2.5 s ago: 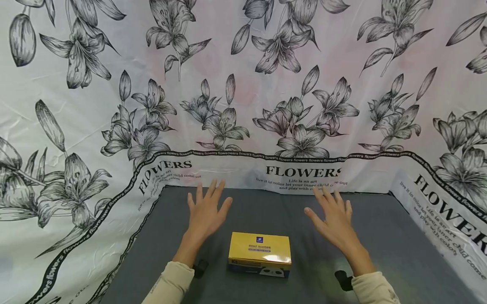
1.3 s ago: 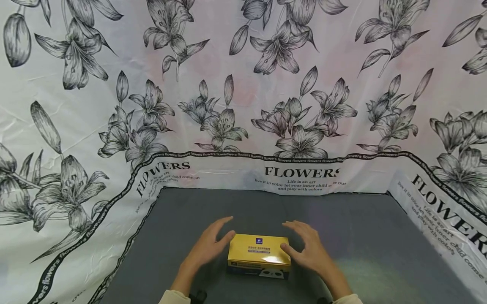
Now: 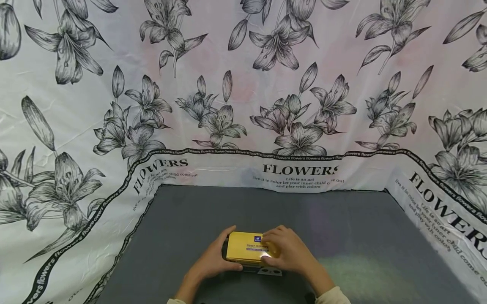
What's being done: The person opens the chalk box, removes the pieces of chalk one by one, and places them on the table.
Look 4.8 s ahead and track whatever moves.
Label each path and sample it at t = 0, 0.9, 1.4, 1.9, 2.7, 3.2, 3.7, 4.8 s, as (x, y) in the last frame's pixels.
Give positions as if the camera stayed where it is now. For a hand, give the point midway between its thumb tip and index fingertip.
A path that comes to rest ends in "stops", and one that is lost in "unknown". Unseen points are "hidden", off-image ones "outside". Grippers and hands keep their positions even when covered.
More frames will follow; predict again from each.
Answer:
right hand: (264, 249) (263, 250) (263, 246) (280, 242) (293, 246) (288, 232) (287, 226) (285, 223)

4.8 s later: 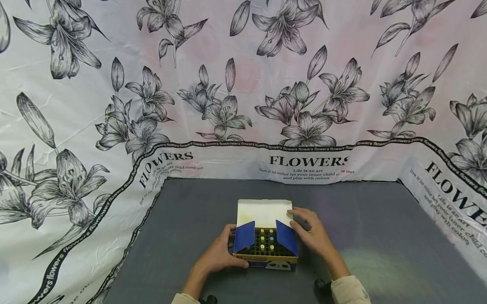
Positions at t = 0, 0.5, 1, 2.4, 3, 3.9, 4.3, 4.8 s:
left hand: (247, 241) (248, 235) (255, 234) (233, 242) (235, 244) (242, 229) stops
right hand: (292, 217) (289, 230) (283, 233) (305, 245) (298, 242) (296, 232) (288, 234) (281, 236)

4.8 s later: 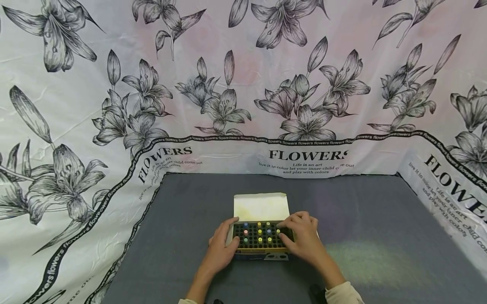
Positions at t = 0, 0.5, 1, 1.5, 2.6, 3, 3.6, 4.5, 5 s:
pale yellow chalk stick: (278, 231) (278, 230) (279, 228) (281, 225) (320, 229) (333, 241) (333, 259) (333, 265) (331, 260)
right hand: (281, 230) (280, 230) (281, 227) (286, 219) (324, 217) (334, 227) (329, 243) (329, 247) (329, 233)

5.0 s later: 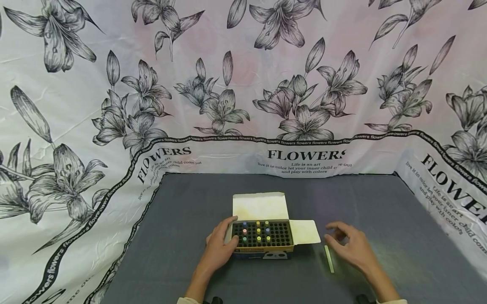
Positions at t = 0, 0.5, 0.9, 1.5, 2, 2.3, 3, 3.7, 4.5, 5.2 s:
yellow chalk stick: (268, 238) (268, 238) (268, 238) (268, 238) (268, 238) (268, 240) (268, 235) (277, 233) (306, 234) (335, 244)
right hand: (327, 231) (315, 227) (299, 228) (275, 234) (271, 238) (271, 239) (271, 233) (280, 225) (307, 223) (334, 230)

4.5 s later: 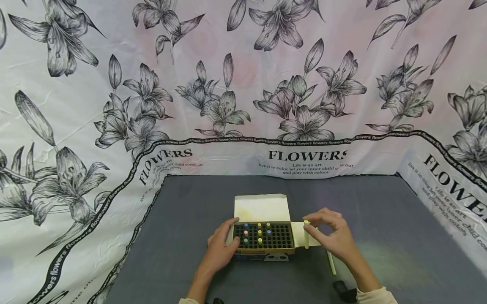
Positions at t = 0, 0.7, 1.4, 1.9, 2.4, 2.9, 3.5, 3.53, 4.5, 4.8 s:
yellow chalk stick: (307, 235) (336, 244) (340, 258) stops
right hand: (308, 224) (336, 231) (337, 245) (336, 247) (336, 247) (336, 246) (333, 224) (332, 224) (287, 228) (281, 229)

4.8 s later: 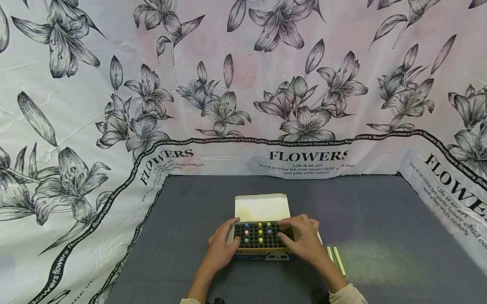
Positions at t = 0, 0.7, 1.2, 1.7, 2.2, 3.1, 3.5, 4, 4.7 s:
blue chalk stick: (269, 232) (269, 232) (270, 233) (270, 233) (270, 233) (270, 231) (270, 230) (275, 225) (295, 225)
right hand: (281, 229) (274, 232) (274, 233) (273, 233) (273, 233) (272, 231) (273, 228) (280, 220) (299, 215)

